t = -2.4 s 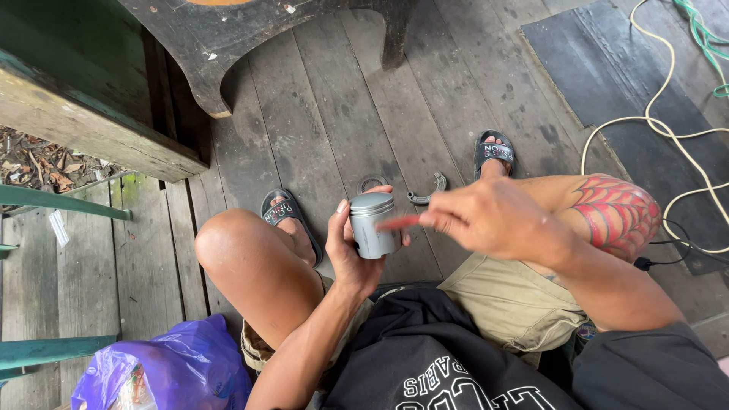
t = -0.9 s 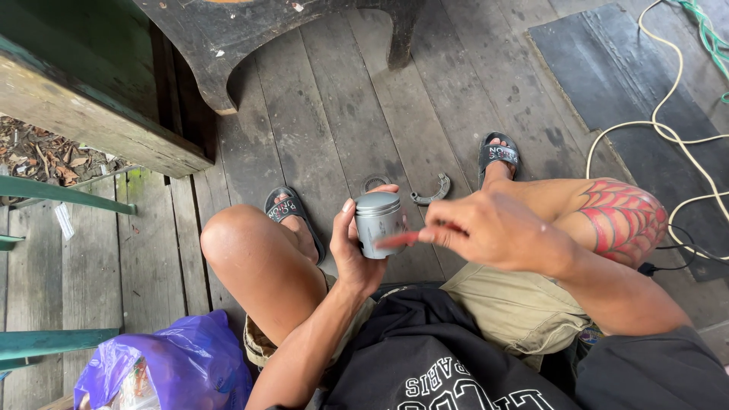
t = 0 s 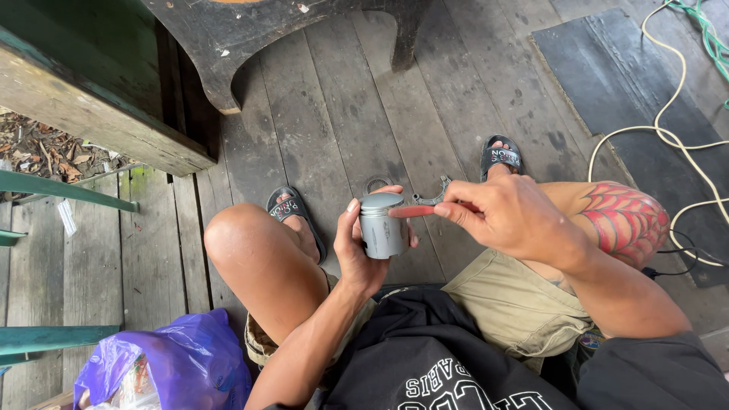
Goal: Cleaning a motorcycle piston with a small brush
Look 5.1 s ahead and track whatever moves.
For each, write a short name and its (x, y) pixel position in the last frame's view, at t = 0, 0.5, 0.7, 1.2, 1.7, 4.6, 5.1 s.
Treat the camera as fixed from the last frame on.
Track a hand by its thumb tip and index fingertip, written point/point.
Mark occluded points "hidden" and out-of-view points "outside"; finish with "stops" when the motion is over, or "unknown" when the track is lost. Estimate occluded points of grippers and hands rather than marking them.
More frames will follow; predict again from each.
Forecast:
silver motorcycle piston: (384, 225) (385, 225) (384, 224) (386, 225) (383, 225) (387, 224) (382, 197)
small red brush: (433, 208) (421, 250) (431, 211) (423, 249) (434, 214) hidden (453, 181)
left hand: (353, 202)/(398, 187) (355, 204)/(398, 187) (355, 203)/(399, 187) (355, 203)/(399, 188) (353, 204)/(398, 188) (358, 203)/(402, 188) (350, 174)/(396, 165)
right hand: (440, 206)/(458, 219) (419, 244)/(452, 248) (438, 211)/(461, 219) (425, 245)/(456, 251) (442, 211)/(464, 223) unknown

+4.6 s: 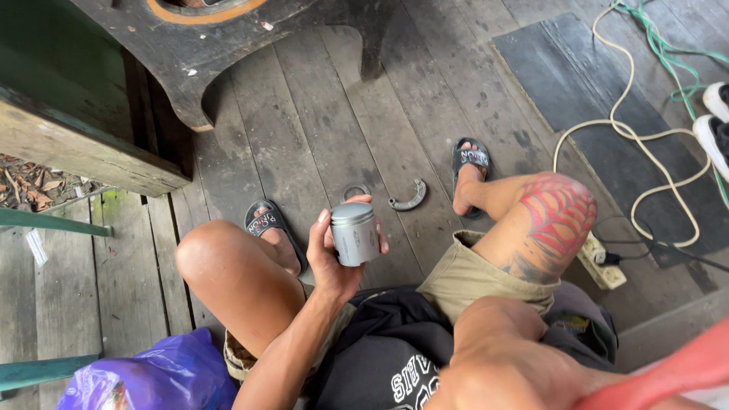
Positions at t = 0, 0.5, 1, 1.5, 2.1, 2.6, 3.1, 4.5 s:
silver motorcycle piston: (354, 233) (347, 208) (346, 144) (342, 113) (341, 151) (328, 157) (333, 157) (328, 148)
small red brush: hidden (401, 191) (398, 131) (372, 92) (372, 141) (364, 145) (387, 147) hidden
left hand: (324, 215)/(367, 197) (314, 188)/(359, 176) (305, 111)/(360, 102) (315, 76)/(366, 83) (317, 127)/(360, 127) (299, 133)/(346, 130) (302, 130)/(353, 129) (297, 126)/(349, 118)

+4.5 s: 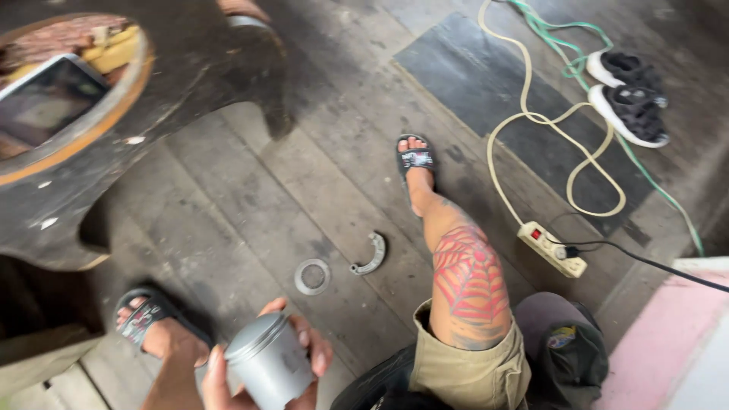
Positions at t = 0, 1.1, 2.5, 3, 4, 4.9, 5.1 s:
silver motorcycle piston: (270, 361) (260, 409) (332, 363) (330, 376) (338, 379) (345, 363) (341, 364)
small red brush: hidden (592, 316) (382, 375) (381, 327) (406, 328) (397, 371) (396, 352)
left hand: (217, 348)/(282, 303) outside/(276, 343) (290, 360)/(334, 316) (291, 364)/(338, 331) (318, 402)/(339, 334) (325, 379)/(342, 321) (321, 381)/(338, 322)

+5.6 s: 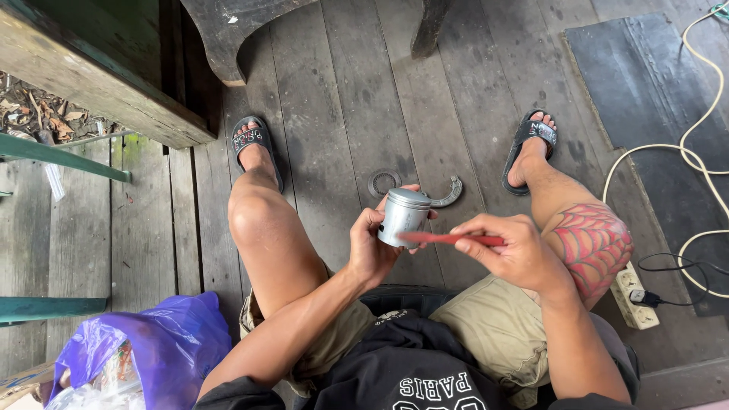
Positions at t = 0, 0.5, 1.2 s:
silver motorcycle piston: (403, 218) (400, 212) (559, 162)
small red brush: (451, 238) (468, 242) (604, 200)
left hand: (384, 217)/(418, 186) (381, 210)/(418, 200) (542, 140)/(553, 163)
right hand: (456, 241)/(455, 238) (487, 255)/(481, 241) (639, 221)/(621, 194)

